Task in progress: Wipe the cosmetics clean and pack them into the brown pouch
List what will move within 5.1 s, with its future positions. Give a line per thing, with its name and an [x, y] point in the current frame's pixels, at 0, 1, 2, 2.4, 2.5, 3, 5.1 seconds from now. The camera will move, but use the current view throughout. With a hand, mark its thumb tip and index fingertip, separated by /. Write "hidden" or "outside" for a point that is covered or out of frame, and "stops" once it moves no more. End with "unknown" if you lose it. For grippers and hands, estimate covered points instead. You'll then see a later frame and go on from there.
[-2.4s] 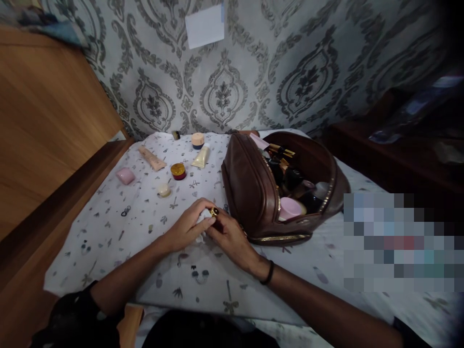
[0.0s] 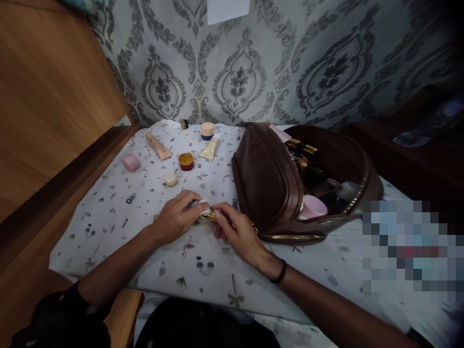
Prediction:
gold lipstick tube: [210, 216] [216, 211] [205, 211] [206, 214] [206, 217] [221, 228] [339, 150]
white wipe: [202, 205] [207, 216] [198, 209] [191, 206] [192, 206] [200, 222] hidden
left hand: [200, 210]/[208, 207] [203, 215]/[208, 214] [195, 195]/[203, 199] [200, 202]/[198, 202] [202, 205]/[200, 204] [210, 201]/[210, 210] unknown
right hand: [212, 213]/[208, 213] [213, 213]/[211, 212] [208, 218]/[208, 214] [209, 222]/[208, 220] [207, 224]/[207, 219] [219, 235]/[217, 225] [368, 129]/[366, 148]

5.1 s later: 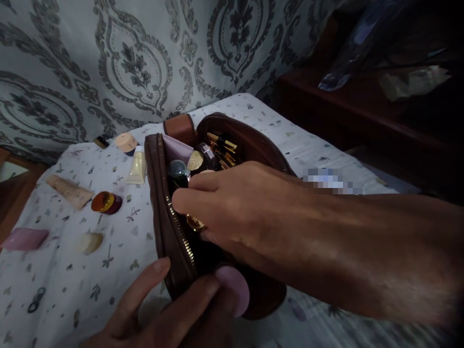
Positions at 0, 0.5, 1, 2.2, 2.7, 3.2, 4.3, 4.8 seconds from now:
gold lipstick tube: [195, 222] [234, 207] hidden hidden hidden hidden [172, 220] hidden
white wipe: hidden hidden outside hidden hidden outside outside [110, 311]
right hand: [231, 159]/[242, 194] [310, 160]/[318, 146] unknown

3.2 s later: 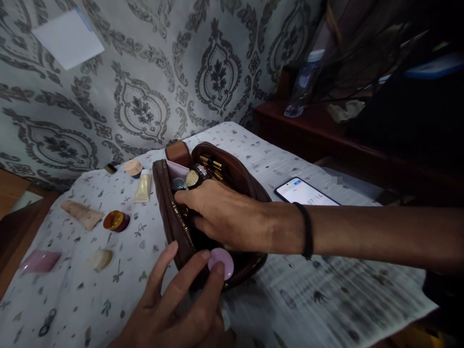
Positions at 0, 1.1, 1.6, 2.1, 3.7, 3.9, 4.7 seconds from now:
white wipe: [225, 317] [223, 332] [127, 310] hidden hidden hidden [120, 297]
small foundation bottle with black cap: [110, 169] [110, 169] [110, 169] [110, 169] [107, 175] [105, 179] [130, 280]
left hand: [226, 314]/[216, 305] [214, 325]/[211, 328] [127, 293]/[128, 293] [71, 258]/[77, 263] [113, 176]/[108, 172] [111, 181]/[106, 176] [129, 295]/[133, 275]
right hand: [194, 213]/[186, 218] [263, 188]/[243, 200] unknown

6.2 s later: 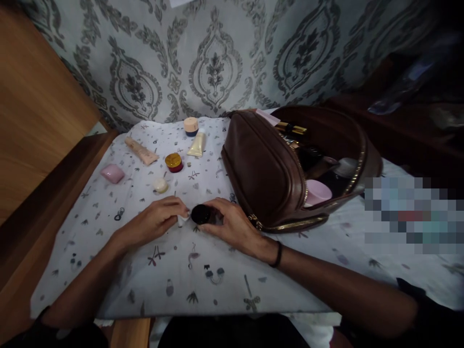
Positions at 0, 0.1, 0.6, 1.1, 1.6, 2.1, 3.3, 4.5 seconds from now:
white wipe: [183, 218] [184, 217] [186, 210] [203, 225] [184, 213] [192, 222] [190, 211] [187, 213]
small foundation bottle with black cap: [202, 215] [202, 216] [202, 219] [214, 222] [203, 217] [209, 215] [205, 213] [203, 214]
left hand: [178, 213]/[190, 219] [178, 212]/[190, 214] [187, 210]/[193, 208] [195, 227]/[213, 234] [187, 209]/[191, 205] [188, 220]/[195, 218] [183, 212]/[195, 211] [184, 212]/[197, 206]
right hand: [200, 226]/[200, 211] [200, 227]/[199, 213] [200, 233]/[203, 204] [201, 233]/[199, 200] [201, 230]/[205, 203] [202, 227]/[211, 211] [202, 227]/[198, 200] [206, 224]/[201, 203]

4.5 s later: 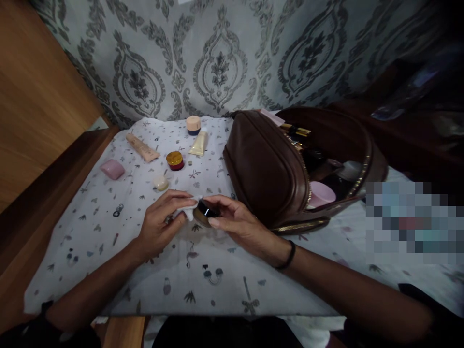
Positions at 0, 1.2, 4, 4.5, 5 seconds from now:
small foundation bottle with black cap: [204, 213] [207, 214] hidden [299, 181] [299, 181]
left hand: [185, 210]/[198, 204] [187, 210]/[195, 208] [299, 222]/[322, 212] [309, 222]/[327, 213] unknown
right hand: [207, 223]/[202, 201] [201, 227]/[210, 210] [324, 175]/[331, 189] unknown

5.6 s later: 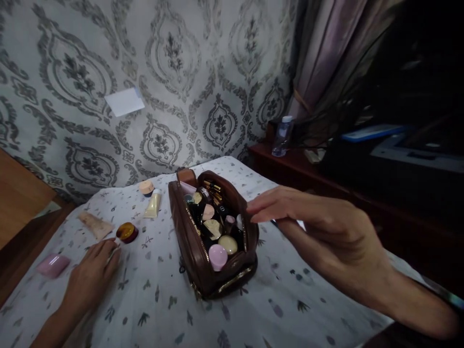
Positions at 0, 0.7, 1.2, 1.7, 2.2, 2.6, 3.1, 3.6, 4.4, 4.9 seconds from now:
white wipe: [116, 246] [121, 267] [126, 290] [118, 300] [125, 310] [133, 298] [125, 292] [128, 288] [128, 303] [119, 297]
small cream bottle with yellow cap: [114, 268] [117, 275] [143, 285] [133, 300] [136, 291] [137, 286] [142, 278] [141, 298] [150, 295] [140, 292]
left hand: [118, 252]/[119, 249] [120, 263]/[123, 255] [135, 287]/[146, 274] [123, 276]/[138, 278] [121, 280]/[148, 267] [144, 297]/[151, 261] [137, 290]/[134, 283] [131, 284]/[139, 285] [141, 307]/[146, 289] [134, 300]/[136, 280]
right hand: [271, 215]/[252, 226] [155, 327]/[143, 295] [131, 301]/[138, 281] [125, 325]/[133, 289] [129, 309]/[136, 281] [132, 299]/[139, 275] [136, 292]/[145, 272] [127, 320]/[143, 272] [136, 320]/[145, 300] [129, 310]/[139, 287]

